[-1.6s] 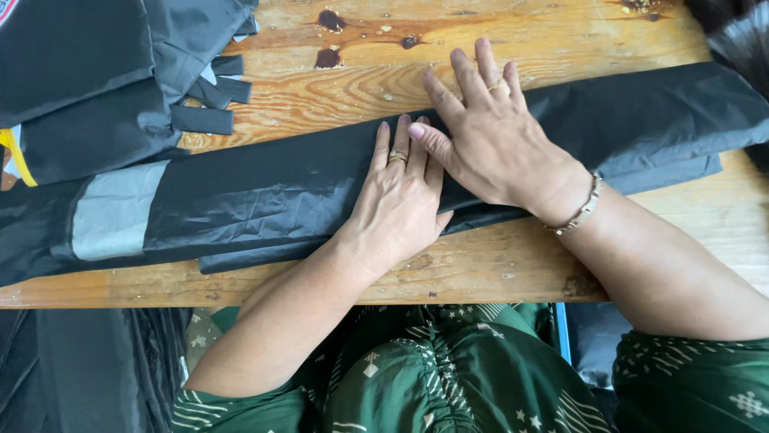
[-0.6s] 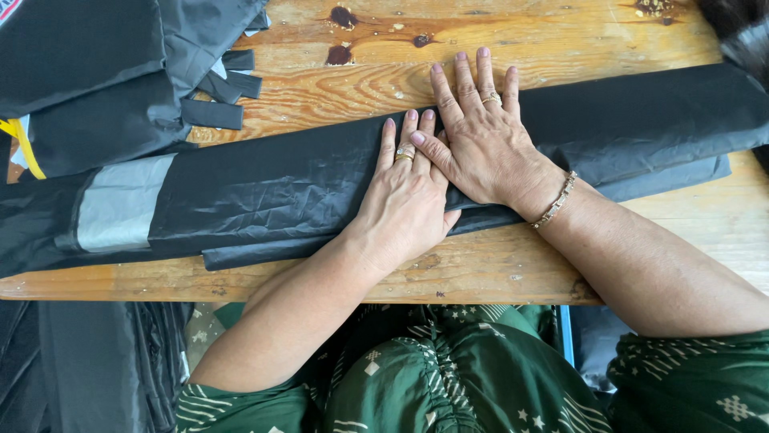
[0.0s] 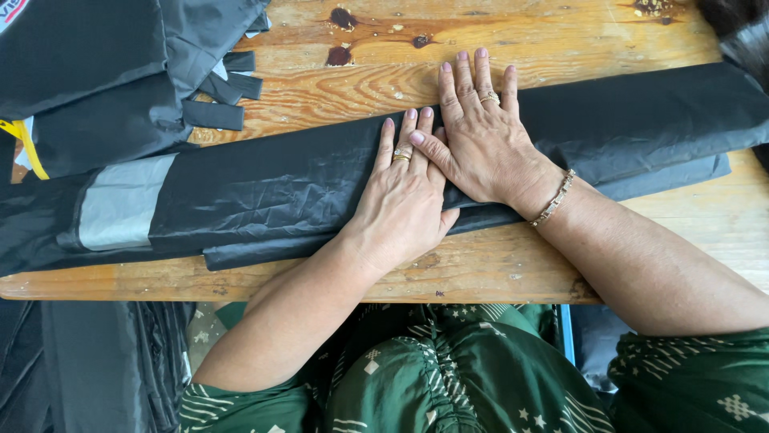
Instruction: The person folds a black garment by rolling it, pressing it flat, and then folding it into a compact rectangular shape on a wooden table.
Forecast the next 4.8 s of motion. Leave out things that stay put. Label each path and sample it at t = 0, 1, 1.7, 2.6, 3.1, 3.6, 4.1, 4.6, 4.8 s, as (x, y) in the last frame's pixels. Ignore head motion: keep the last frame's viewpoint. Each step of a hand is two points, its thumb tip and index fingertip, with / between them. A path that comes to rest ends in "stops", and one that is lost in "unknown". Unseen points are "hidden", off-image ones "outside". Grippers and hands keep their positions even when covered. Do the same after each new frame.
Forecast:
left hand: (459, 217)/(446, 135) (473, 219)/(454, 126) (476, 228)/(444, 122) (482, 229)/(415, 122) (494, 234)/(386, 97) (451, 170)/(360, 94) (459, 170)/(377, 93) stops
right hand: (416, 147)/(446, 73) (381, 196)/(396, 106) (394, 170)/(399, 96) (404, 162)/(418, 87) (410, 149)/(404, 96) (409, 176)/(395, 110) (441, 120)/(476, 54) (429, 129)/(448, 67) (450, 118)/(470, 55)

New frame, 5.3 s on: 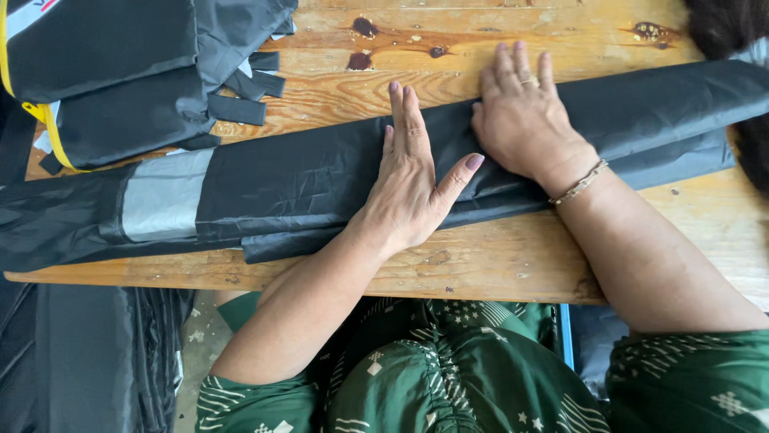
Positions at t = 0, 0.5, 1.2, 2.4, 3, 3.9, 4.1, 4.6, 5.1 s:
left hand: (478, 166)/(408, 97) (482, 170)/(410, 98) (484, 173)/(412, 99) (447, 140)/(380, 94) (455, 145)/(386, 99) (463, 154)/(395, 99) (463, 152)/(399, 101) (466, 154)/(404, 103) (466, 156)/(409, 109)
right hand: (477, 115)/(488, 73) (434, 149)/(434, 96) (446, 134)/(459, 84) (438, 129)/(458, 77) (421, 143)/(430, 89) (421, 167)/(411, 106) (414, 197)/(396, 132) (422, 160)/(417, 101) (424, 150)/(437, 89)

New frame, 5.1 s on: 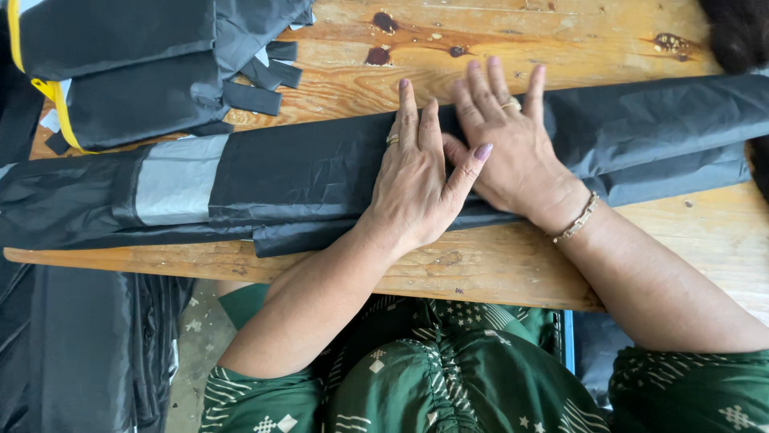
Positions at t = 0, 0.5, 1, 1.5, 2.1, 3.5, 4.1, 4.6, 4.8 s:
black garment with reflective band: (421, 168) (431, 158) (431, 164) (432, 166) (433, 167) (433, 161) (439, 161) stops
left hand: (488, 158)/(429, 107) (480, 156)/(432, 112) (467, 146)/(426, 156) (452, 129)/(397, 101) (445, 121)/(393, 98) (454, 134)/(412, 106) (452, 185)/(429, 123) (425, 194)/(417, 160) (462, 204)/(449, 225)
right hand: (442, 149)/(458, 89) (467, 128)/(499, 73) (458, 142)/(484, 81) (442, 162)/(436, 95) (433, 163)/(432, 100) (456, 134)/(486, 75) (476, 124)/(517, 57) (436, 225)/(422, 149) (452, 180)/(440, 147)

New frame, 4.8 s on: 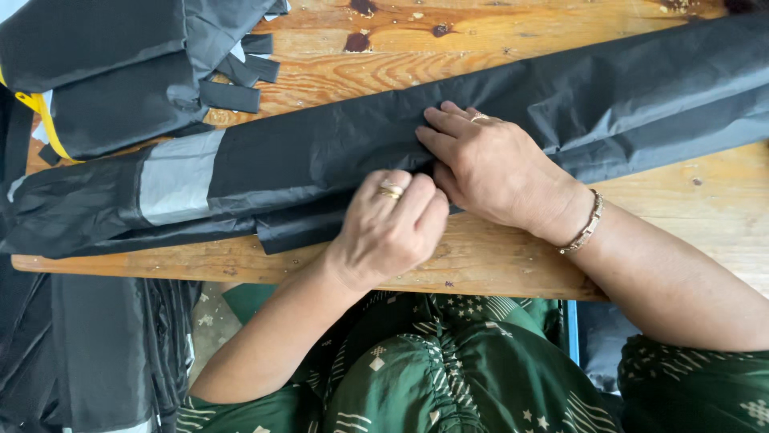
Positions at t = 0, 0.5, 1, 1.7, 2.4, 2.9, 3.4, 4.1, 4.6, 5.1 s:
black garment with reflective band: (418, 148) (417, 152) (411, 149) (412, 155) (416, 157) (408, 163) (385, 171) (321, 212) (316, 215) (288, 213)
left hand: (437, 200)/(429, 221) (453, 218)/(424, 187) (438, 229)/(441, 216) (419, 231)/(403, 177) (396, 221)/(397, 188) (380, 230)/(380, 195) (379, 223)/(385, 198) (363, 248)/(375, 211) (415, 273)/(427, 182) (418, 255)/(440, 168)
right hand: (437, 172)/(422, 137) (440, 175)/(436, 169) (457, 164)/(450, 174) (422, 238)/(428, 208) (408, 207)/(412, 201) (434, 202)/(416, 179) (455, 194)/(422, 157) (489, 224)/(448, 166) (531, 197)/(504, 171) (495, 226)/(470, 200)

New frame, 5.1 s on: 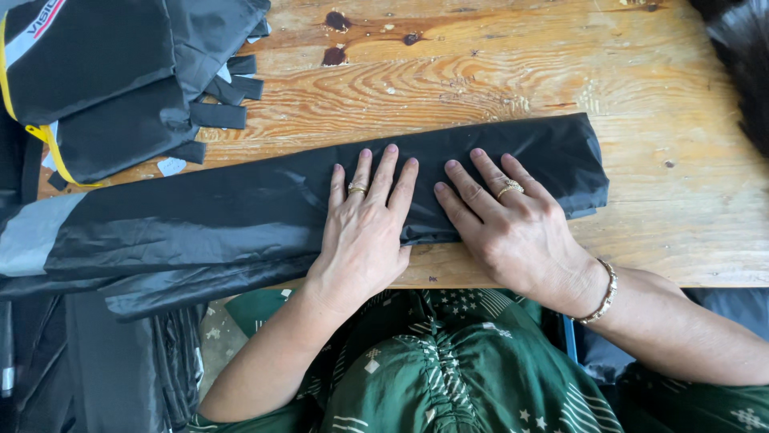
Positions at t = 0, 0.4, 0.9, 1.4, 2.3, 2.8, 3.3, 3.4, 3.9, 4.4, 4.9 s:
black garment with reflective band: (270, 220) (254, 226) (248, 232) (240, 230) (232, 234) (229, 234) (231, 237) (230, 238) (251, 228) (258, 225) (303, 212)
left hand: (403, 254)/(414, 168) (399, 259)/(409, 182) (463, 211)/(451, 155) (462, 221)/(471, 163) (466, 221)/(469, 165) (468, 221)/(442, 160) (466, 218)/(432, 171) (466, 217)/(435, 173) (489, 241)/(469, 194) (475, 271)/(459, 212) (389, 208)/(393, 176)
right hand: (466, 219)/(440, 196) (472, 251)/(436, 210) (459, 253)/(447, 220) (451, 229)/(496, 154) (460, 223)/(509, 156) (476, 206)/(523, 133) (518, 183)/(565, 124) (519, 179)/(559, 115) (496, 201)/(548, 122) (456, 259)/(503, 173) (553, 177)/(576, 138)

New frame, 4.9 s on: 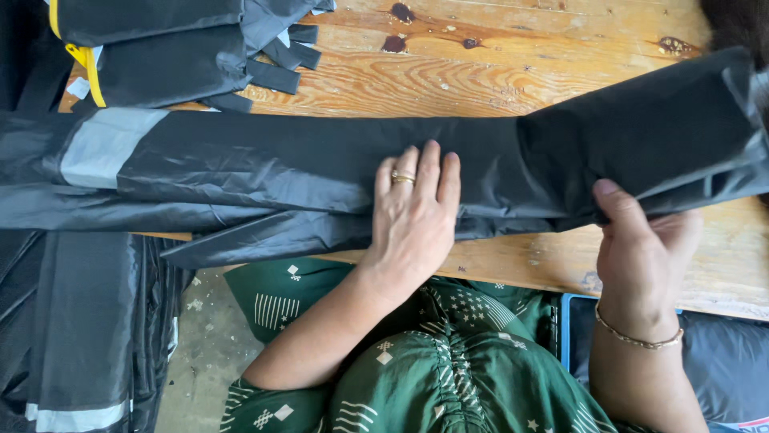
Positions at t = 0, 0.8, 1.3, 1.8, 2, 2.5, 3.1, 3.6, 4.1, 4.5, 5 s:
black garment with reflective band: (354, 183) (398, 190) (388, 184) (391, 181) (396, 181) (399, 174) (409, 162) (421, 165) (419, 186) (430, 182) (432, 187)
left hand: (444, 191)/(453, 161) (511, 216)/(512, 219) (479, 245)/(453, 244) (476, 226)/(451, 188) (468, 248)/(444, 208) (395, 231)/(405, 236) (422, 217)/(380, 226) (428, 241)/(421, 214) (341, 182)/(325, 174) (342, 221)/(348, 207) (365, 234)/(338, 235)
right hand: (603, 188)/(629, 156) (558, 195)/(577, 150) (490, 215)/(471, 177) (503, 234)/(482, 196) (500, 235)/(484, 200) (451, 250)/(481, 193) (494, 214)/(488, 189) (508, 204)/(503, 184) (488, 250)/(479, 224) (509, 240)/(487, 212) (461, 226)/(508, 124)

